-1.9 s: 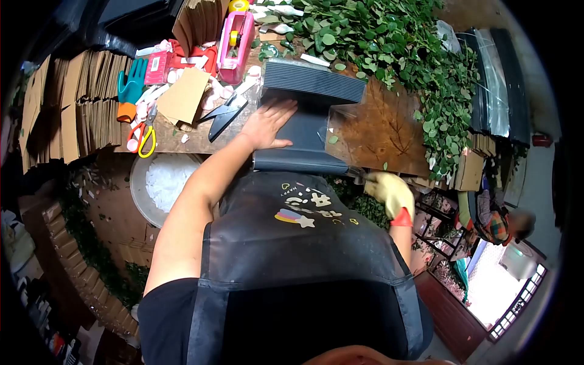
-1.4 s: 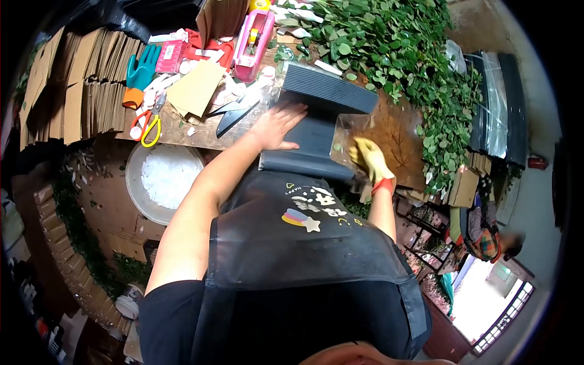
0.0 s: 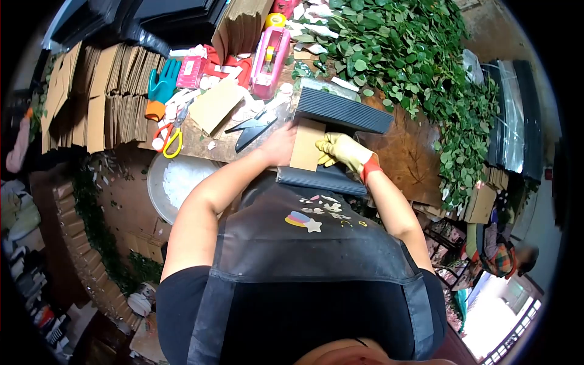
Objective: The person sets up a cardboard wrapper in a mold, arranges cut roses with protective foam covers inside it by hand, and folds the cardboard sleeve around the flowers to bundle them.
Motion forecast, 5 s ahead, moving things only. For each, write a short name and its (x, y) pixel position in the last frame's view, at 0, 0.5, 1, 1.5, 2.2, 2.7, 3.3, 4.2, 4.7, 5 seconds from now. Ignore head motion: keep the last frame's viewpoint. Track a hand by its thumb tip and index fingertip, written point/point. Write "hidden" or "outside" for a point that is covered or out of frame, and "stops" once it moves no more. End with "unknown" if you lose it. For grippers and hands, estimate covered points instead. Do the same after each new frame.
small brown cardboard piece: (308, 144) (309, 138) (314, 135) (314, 135) (318, 127) (318, 127) (318, 127) hidden hidden hidden
leafy cut rose: hidden hidden hidden (389, 83) (373, 172) (364, 173) (364, 173) hidden hidden hidden
leafy cut rose: hidden hidden hidden hidden hidden (400, 78) (373, 163) hidden hidden hidden
leafy cut rose: hidden hidden hidden hidden hidden hidden hidden (403, 134) (393, 155) (393, 155)
leafy cut rose: hidden hidden hidden hidden hidden hidden hidden hidden (400, 110) (394, 92)
left hand: (301, 158)/(310, 136) (298, 142)/(299, 140) (301, 156)/(312, 142) (302, 155)/(313, 140) (303, 158)/(308, 146) (306, 158)/(307, 150) (307, 154)/(315, 128) (306, 148)/(306, 129) stops
right hand: (316, 143)/(317, 149) (321, 134)/(332, 141) (422, 85)/(422, 75) (393, 91)/(389, 84) (381, 181)/(377, 171) (410, 82)/(408, 75) (388, 169)/(386, 163) (425, 135)/(419, 124) (397, 117)/(396, 114) (391, 109)/(395, 100)

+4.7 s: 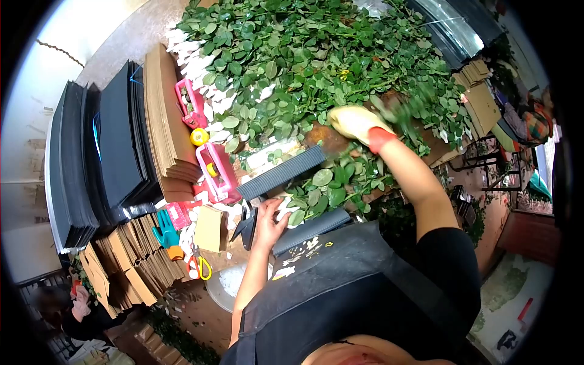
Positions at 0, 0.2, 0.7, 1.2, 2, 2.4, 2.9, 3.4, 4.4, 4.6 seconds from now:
leafy cut rose: (338, 120) (323, 106) (314, 104) (306, 102) (357, 162) (346, 166) hidden hidden hidden hidden
leafy cut rose: hidden hidden hidden hidden hidden (317, 100) (346, 161) (334, 172) hidden hidden
white foam bud covers: hidden hidden hidden hidden hidden hidden hidden (283, 194) (246, 203) (249, 194)
left hand: (291, 215)/(283, 200) (289, 214)/(282, 200) (288, 214)/(282, 199) (287, 206)/(280, 203) (284, 208)/(276, 192) (284, 209)/(276, 191) (285, 208)/(275, 196) (285, 204)/(276, 194) (249, 215)/(252, 220) (266, 199)/(264, 204)
right hand: (339, 130)/(337, 126) (332, 124)/(329, 113) (367, 153)/(367, 146) (311, 102)/(306, 99) (373, 162)/(364, 158) (320, 97)/(317, 93) (365, 146)/(352, 145) (307, 197)/(308, 186) (297, 187)/(298, 182) (299, 188)/(298, 181)

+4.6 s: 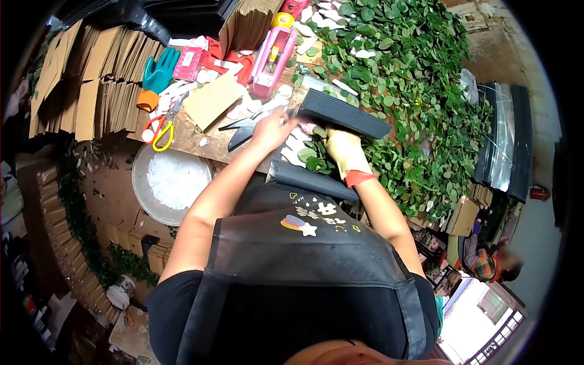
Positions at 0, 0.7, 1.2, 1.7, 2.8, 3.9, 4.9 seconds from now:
white foam bud covers: (295, 149) (295, 149) (288, 149) (291, 150) (240, 157) hidden hidden
left hand: (292, 121)/(282, 124) (295, 132)/(282, 133) (293, 145)/(280, 142) (280, 136)/(278, 144) (234, 146)/(235, 152) (296, 153)/(292, 125) (301, 143)/(299, 121)
right hand: (325, 138)/(327, 133) (325, 152)/(327, 138) (317, 152)/(327, 137) (314, 151)/(326, 137) (309, 158)/(311, 160) (312, 144)/(315, 146) (317, 139)/(314, 131)

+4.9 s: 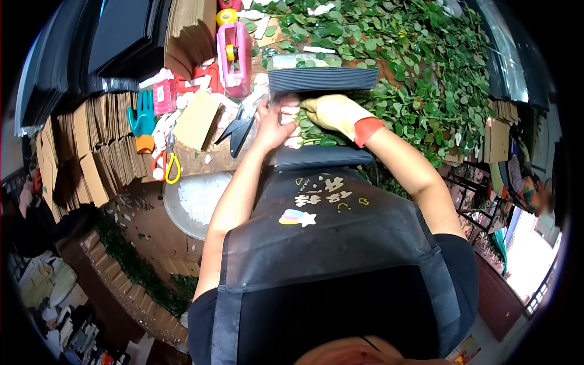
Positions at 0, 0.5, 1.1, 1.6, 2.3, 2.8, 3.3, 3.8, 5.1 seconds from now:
black corrugated wrapper sheet: hidden hidden (125, 12) (149, 4) (313, 101) (317, 94) (311, 82) (315, 84) (321, 85)
small brown cardboard piece: (196, 120) (196, 120) (196, 120) (196, 120) (196, 120) (196, 120) (196, 120) (191, 127) (303, 119)
left hand: (298, 122)/(287, 102) (297, 117)/(285, 108) (219, 84)/(214, 78) (225, 78)/(232, 61) (279, 124)/(262, 132) (310, 132)/(315, 104) (314, 128)/(314, 101) (309, 124)/(315, 103) (298, 132)/(301, 125)
right hand: (309, 114)/(304, 106) (301, 109)/(304, 107) (309, 113)/(300, 100) (308, 112)/(286, 99) (328, 139)/(326, 129) (319, 138)/(313, 126) (250, 112)/(235, 87) (209, 133)/(194, 124) (373, 53)/(367, 32)

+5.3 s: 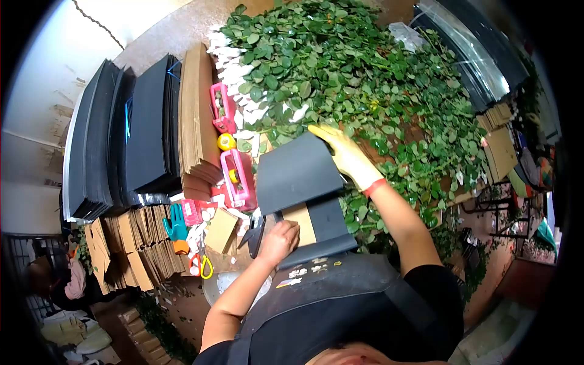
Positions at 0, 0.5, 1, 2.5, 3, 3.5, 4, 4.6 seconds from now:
bunch of leafy roses: hidden (291, 71) (295, 66) (337, 125) (318, 113) stops
leafy cut rose: hidden hidden hidden hidden (355, 121) (351, 130) (366, 216) (363, 225)
left hand: (297, 235)/(298, 227) (297, 233)/(298, 225) (296, 232)/(297, 226) (297, 232)/(299, 226) (298, 233)/(299, 227) (296, 234)/(298, 226) (303, 249)/(294, 217) (301, 247)/(300, 238)
right hand: (322, 153)/(315, 133) (310, 73)/(301, 50) (314, 67)/(302, 54) (354, 126)/(347, 118) (363, 126)/(358, 120) (369, 129)/(355, 118) (374, 215)/(369, 211) (358, 125)/(349, 116)

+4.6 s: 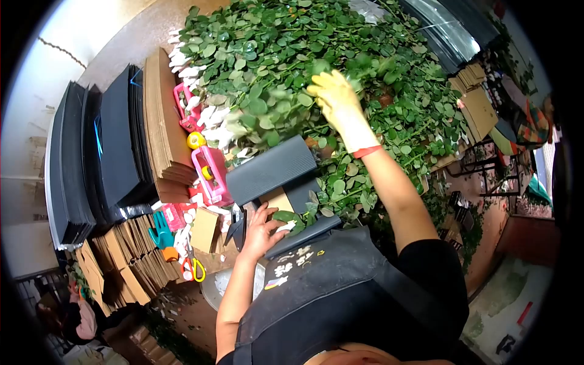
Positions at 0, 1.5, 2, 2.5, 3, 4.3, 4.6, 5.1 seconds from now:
leafy cut rose: (310, 97) (339, 200) hidden hidden hidden hidden hidden hidden
leafy cut rose: hidden hidden (295, 92) (350, 163) (340, 171) hidden hidden hidden
leafy cut rose: hidden hidden hidden hidden hidden (334, 169) (318, 182) (329, 171)
left hand: (286, 234)/(283, 224) (283, 222)/(277, 205) (278, 215)/(278, 205) (277, 215)/(264, 198) (279, 213)/(270, 198) (280, 213)/(270, 199) (280, 210)/(269, 200) (264, 200)/(263, 204)
right hand: (322, 100)/(312, 93) (357, 177)/(349, 171) (302, 93)/(298, 90) (361, 163)/(357, 159) (337, 125)/(332, 118) (351, 163)/(333, 157) (323, 186)/(312, 169) (283, 193)/(293, 186)

